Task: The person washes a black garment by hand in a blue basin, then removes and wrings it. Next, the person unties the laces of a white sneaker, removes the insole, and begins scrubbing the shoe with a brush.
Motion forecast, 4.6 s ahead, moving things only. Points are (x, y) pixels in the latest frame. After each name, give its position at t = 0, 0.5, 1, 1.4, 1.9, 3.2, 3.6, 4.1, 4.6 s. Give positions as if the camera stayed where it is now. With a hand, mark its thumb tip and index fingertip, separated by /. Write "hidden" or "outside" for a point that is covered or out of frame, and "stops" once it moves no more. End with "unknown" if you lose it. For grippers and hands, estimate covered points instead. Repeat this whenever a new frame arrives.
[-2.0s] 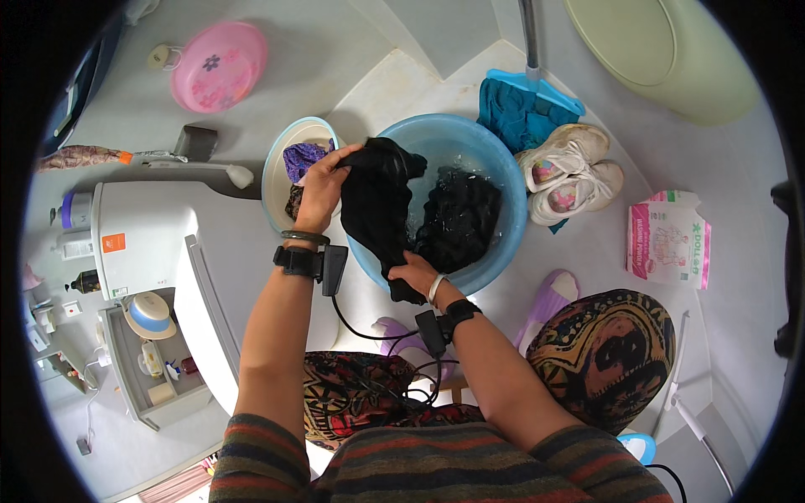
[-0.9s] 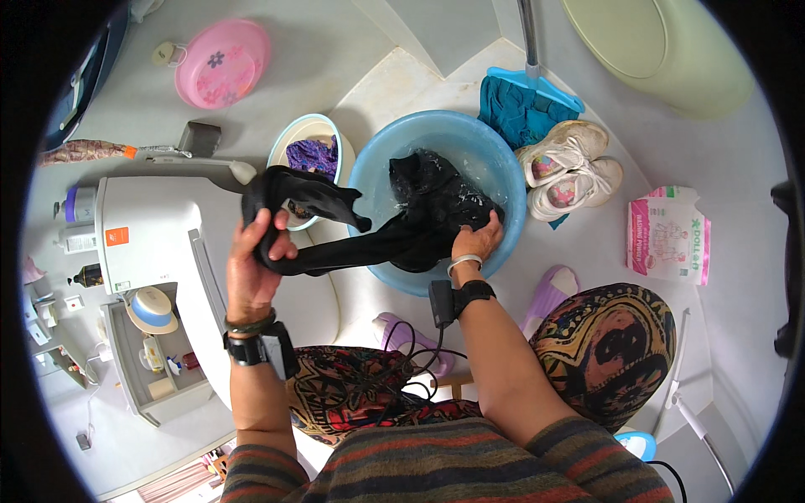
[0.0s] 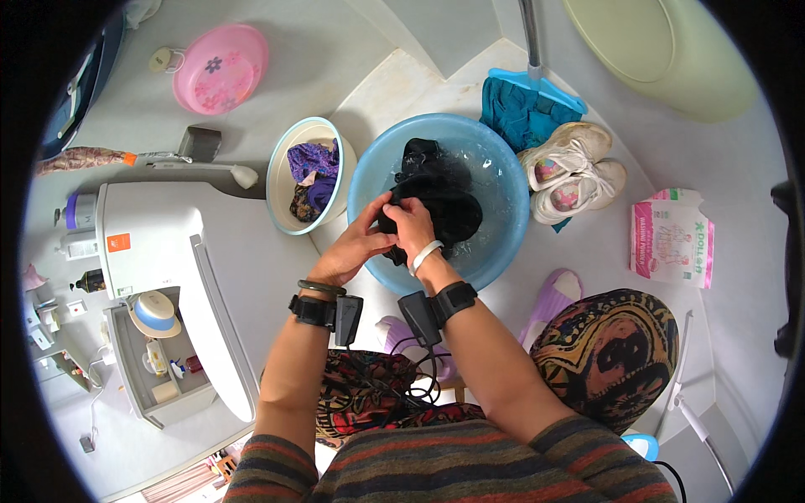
black garment: (435, 206) (406, 219) (361, 231) (364, 240) (380, 237) (366, 212) (337, 259) (370, 244) (388, 222)
left hand: (391, 237)/(389, 200) (361, 219)/(365, 208) (289, 244)/(303, 223) (291, 244)/(294, 237) (334, 266)/(333, 237) (273, 211)/(276, 194) (300, 217)/(308, 195) (311, 251)/(309, 208) (344, 232)/(339, 222)
right hand: (382, 201)/(393, 204) (439, 226)/(450, 215) (384, 218)/(386, 214) (402, 223)/(415, 216) (404, 99)/(431, 120) (477, 110)/(464, 98) (427, 215)/(408, 157) (443, 184)/(426, 168) (352, 138)/(364, 126)

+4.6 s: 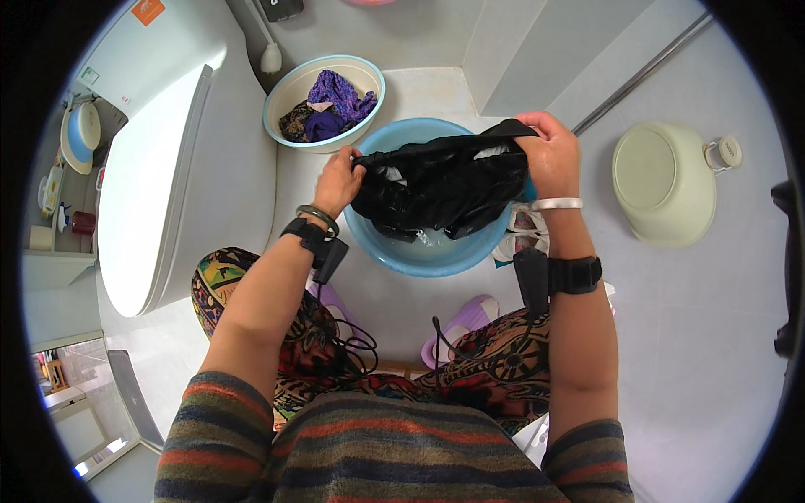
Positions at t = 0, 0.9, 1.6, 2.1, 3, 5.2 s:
black garment: (438, 184) (432, 196) (445, 82) (479, 43) (425, 188) (552, 104)
left hand: (361, 167)/(359, 157) (353, 181)/(361, 150) outside unknown
right hand: (509, 124)/(511, 123) (518, 173)/(516, 153) (688, 44)/(670, 19) unknown

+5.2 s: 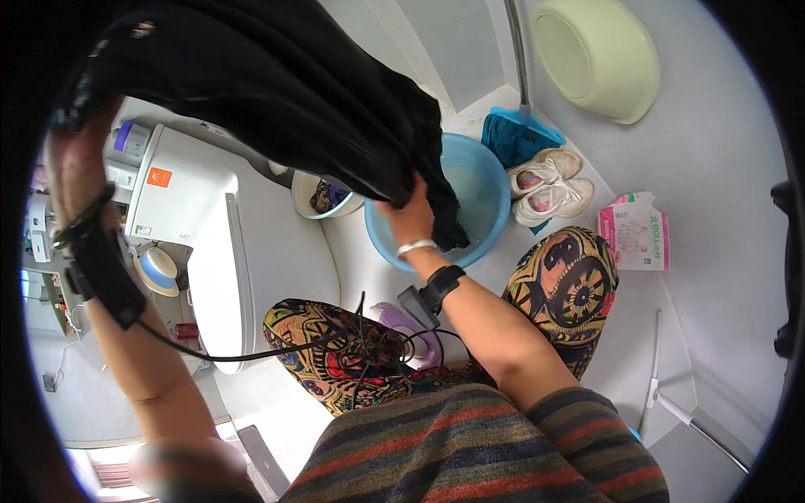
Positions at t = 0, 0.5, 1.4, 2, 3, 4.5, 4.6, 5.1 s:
black garment: (330, 111) (424, 194) (465, 213) (458, 218) (455, 209) (457, 210) (456, 213) (466, 224)
right hand: (376, 204)/(416, 172) (487, 187)/(500, 176) (438, 212)/(447, 214) (441, 218)/(450, 227) (431, 206)/(441, 214) (435, 214)/(428, 221) (436, 211)/(429, 217) (447, 221)/(450, 226)

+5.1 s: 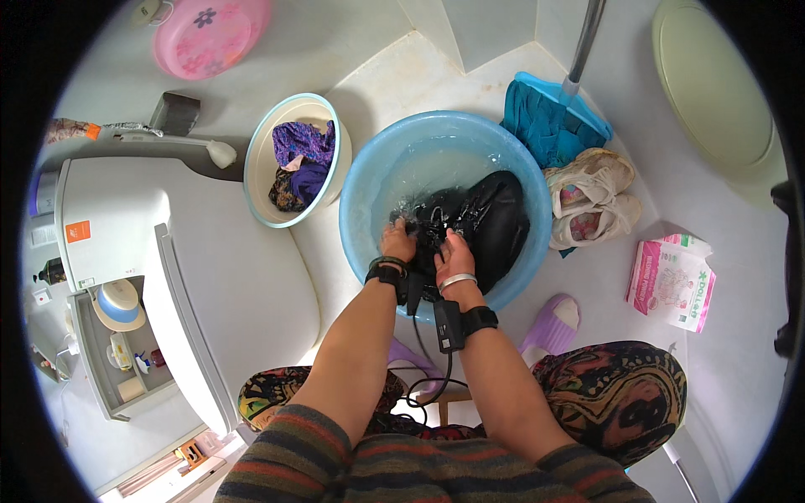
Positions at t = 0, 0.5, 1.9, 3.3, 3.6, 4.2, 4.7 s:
left hand: (414, 231)/(408, 213) (422, 237)/(410, 234) (427, 242)/(402, 200) (426, 236)/(427, 209) (427, 221)/(424, 213) (393, 207)/(395, 212) (422, 216)/(405, 189)
right hand: (451, 228)/(451, 227) (438, 226)/(424, 227) (444, 237)/(447, 230) (469, 216)/(452, 223) (468, 214)/(446, 212) (434, 200)/(427, 207) (436, 237)/(456, 219)

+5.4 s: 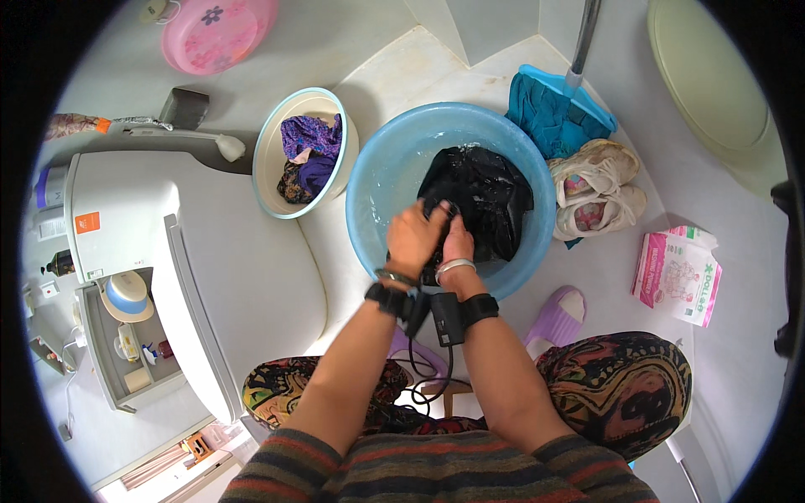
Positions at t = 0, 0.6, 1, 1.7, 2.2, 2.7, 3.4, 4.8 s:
black garment: (474, 201) (470, 204) (467, 201) (465, 200) (459, 198) (456, 196) (460, 193) (456, 204)
left hand: (445, 207)/(424, 208) (427, 221)/(407, 196) (460, 242)/(445, 227) (429, 223)/(411, 186) (443, 215)/(430, 211) (435, 246)/(412, 214) (433, 256)/(435, 221) (408, 206)/(403, 194)
right hand: (460, 205)/(438, 217) (462, 232)/(486, 230) (467, 209)/(438, 213) (458, 241)/(487, 228) (430, 218)/(425, 229) (452, 210)/(420, 214) (445, 184)/(440, 173) (442, 195)/(438, 199)

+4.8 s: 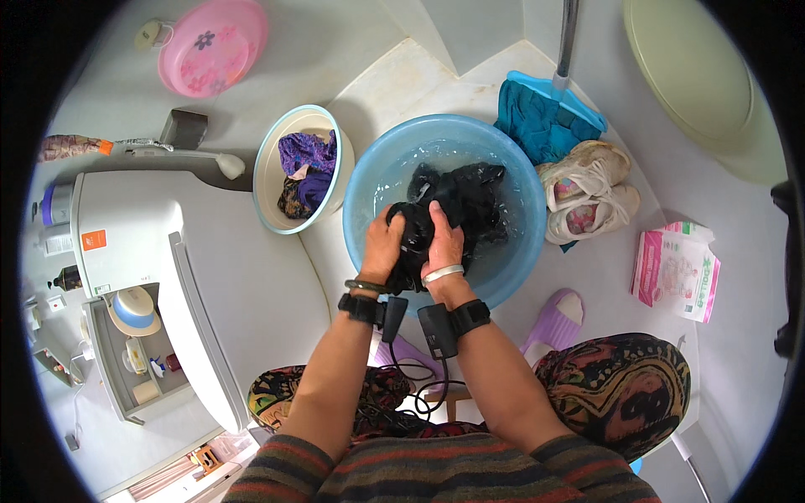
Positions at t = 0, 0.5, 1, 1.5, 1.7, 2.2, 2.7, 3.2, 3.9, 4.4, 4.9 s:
black garment: (449, 214) (436, 215) (435, 220) (430, 233) (418, 232) (439, 215) (406, 243) (438, 236) (449, 239) (436, 248) (417, 230)
left hand: (401, 219)/(397, 207) (425, 216)/(401, 193) (411, 236)/(419, 208) (401, 222)/(394, 220) (376, 200)/(376, 197) (417, 233)/(406, 202) (358, 276)/(356, 257) (409, 222)/(396, 211) (411, 236)/(413, 215) (391, 267)/(388, 251) (349, 219)/(363, 219)
right hand: (435, 206)/(432, 210) (443, 195)/(439, 197) (466, 204)/(473, 212) (423, 200)/(414, 208) (419, 193)/(414, 197) (462, 210)/(469, 210) (477, 201)/(469, 205) (430, 206)/(422, 210) (433, 214)/(456, 204) (411, 200)/(396, 203) (428, 195)/(441, 192)

